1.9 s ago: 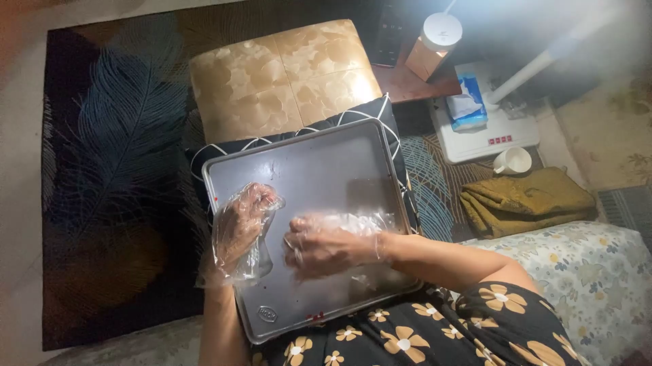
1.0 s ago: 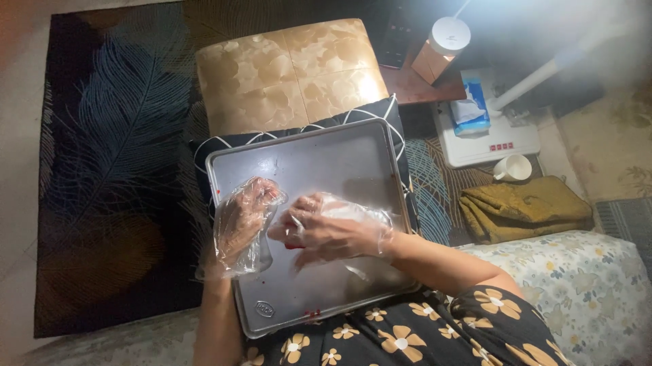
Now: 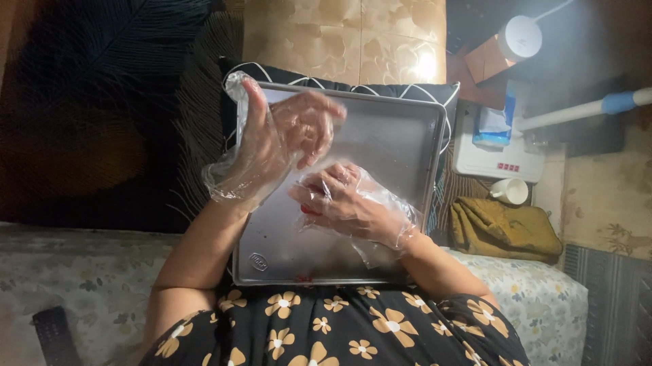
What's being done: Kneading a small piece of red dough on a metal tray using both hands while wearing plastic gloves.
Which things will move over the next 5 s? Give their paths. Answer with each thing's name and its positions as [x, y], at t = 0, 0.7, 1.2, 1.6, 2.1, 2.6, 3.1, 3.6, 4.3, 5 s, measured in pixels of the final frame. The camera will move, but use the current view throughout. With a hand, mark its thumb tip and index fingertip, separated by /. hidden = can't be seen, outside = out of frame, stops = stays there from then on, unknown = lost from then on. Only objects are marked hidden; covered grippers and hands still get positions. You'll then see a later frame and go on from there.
small piece of red dough: [312, 207] [316, 212] [314, 211] [315, 212] [321, 210] [320, 209] [358, 214] [344, 193] [341, 194] [337, 196]
left hand: [244, 85]/[343, 112] [247, 99]/[341, 70] [222, 96]/[286, 32] [234, 115]/[280, 40] [245, 127]/[304, 62] [334, 167]/[328, 79] [327, 165]/[335, 126] [325, 175]/[332, 136] [322, 157]/[325, 130] [320, 151]/[325, 127]
right hand: [307, 225]/[310, 201] [309, 221]/[299, 206] [309, 220]/[302, 214] [304, 226]/[300, 199] [310, 223]/[311, 209] [306, 219]/[305, 198] [343, 220]/[340, 208] [330, 190]/[331, 182] [303, 211]/[307, 199] [306, 234]/[300, 190]

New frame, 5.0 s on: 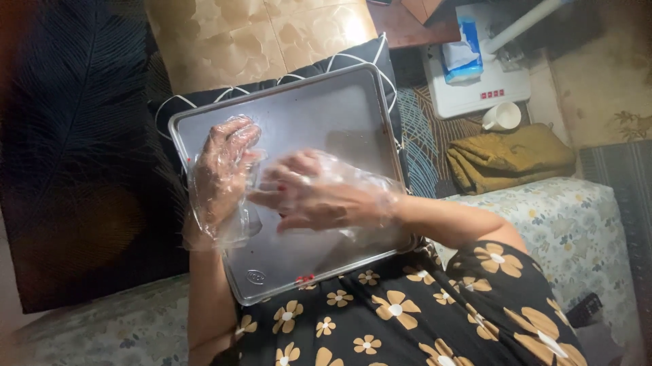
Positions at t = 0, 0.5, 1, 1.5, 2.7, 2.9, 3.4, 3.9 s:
right hand: [272, 239]/[248, 202] [282, 216]/[262, 212] [271, 241]/[258, 206] [273, 204]/[268, 201] [273, 218]/[271, 202] [276, 234]/[278, 202] [271, 223]/[277, 199] [282, 240]/[249, 191]

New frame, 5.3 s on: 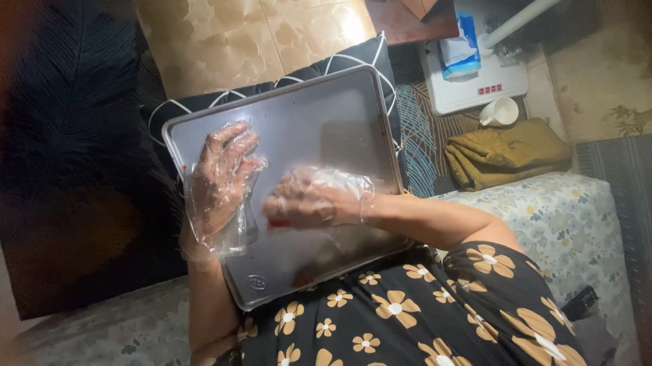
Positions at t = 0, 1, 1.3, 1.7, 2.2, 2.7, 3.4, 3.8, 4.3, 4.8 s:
small piece of red dough: [281, 219] hidden hidden hidden [273, 172] [280, 209] [281, 194] [285, 210] [284, 190] hidden
right hand: [277, 220]/[266, 209] [282, 200]/[270, 185] [284, 227]/[258, 174] [274, 221]/[278, 207] [272, 242]/[247, 197] [273, 222]/[268, 196] [277, 234]/[262, 189] [282, 217]/[274, 202] [277, 235]/[261, 206] [267, 214]/[269, 198]

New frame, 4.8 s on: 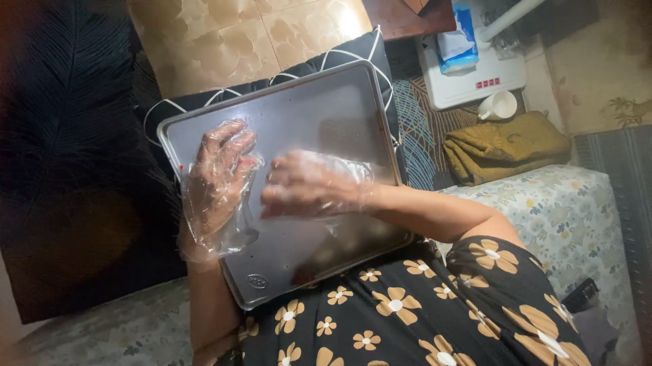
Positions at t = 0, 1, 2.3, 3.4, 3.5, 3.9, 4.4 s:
small piece of red dough: hidden hidden [281, 193] [285, 192] [287, 195] [295, 210] hidden
right hand: [266, 214]/[267, 198] [298, 200]/[276, 199] [275, 243]/[272, 209] [273, 243]/[257, 204] [278, 247]/[253, 216] [269, 223]/[277, 208] [274, 213]/[272, 200]

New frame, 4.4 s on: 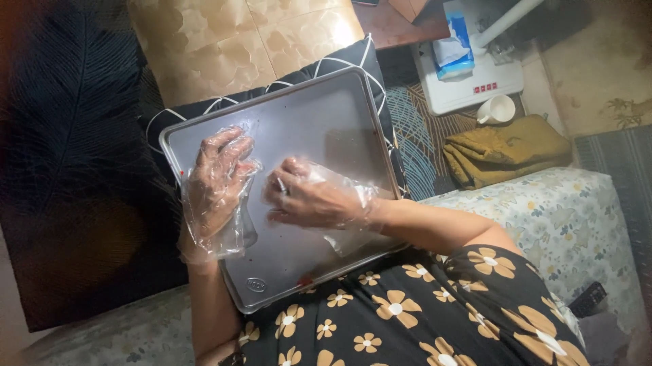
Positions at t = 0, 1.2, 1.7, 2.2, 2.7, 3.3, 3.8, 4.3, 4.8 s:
small piece of red dough: hidden hidden [279, 189] [273, 204] [280, 178] [268, 183] [268, 188] [282, 201] [281, 211]
right hand: [270, 211]/[269, 198] [281, 195]/[278, 174] [270, 227]/[247, 190] [275, 213]/[270, 194] [268, 227]/[252, 176] [265, 187]/[250, 173] [263, 220]/[259, 186] [277, 224]/[275, 198] [284, 213]/[278, 202]

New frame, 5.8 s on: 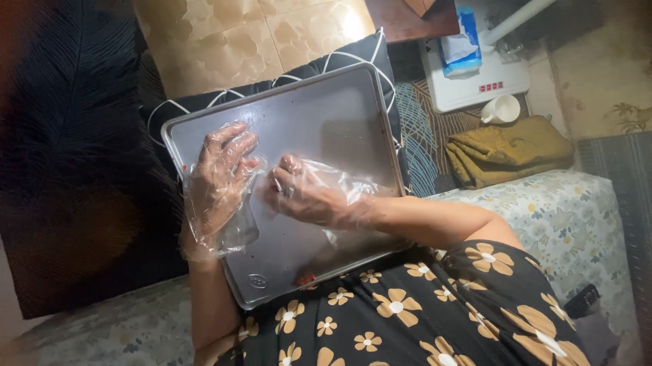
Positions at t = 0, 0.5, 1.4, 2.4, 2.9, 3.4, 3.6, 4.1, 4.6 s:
small piece of red dough: [284, 172] [280, 178] [273, 195] [270, 182] [282, 187] [296, 200] [294, 198] [288, 194] [283, 190]
right hand: [267, 204]/[273, 197] [267, 222]/[246, 185] [275, 231]/[250, 178] [262, 199]/[271, 186] [265, 219]/[274, 200] [285, 230]/[269, 219] [284, 217]/[272, 213] [271, 201]/[263, 183] [267, 234]/[252, 195]

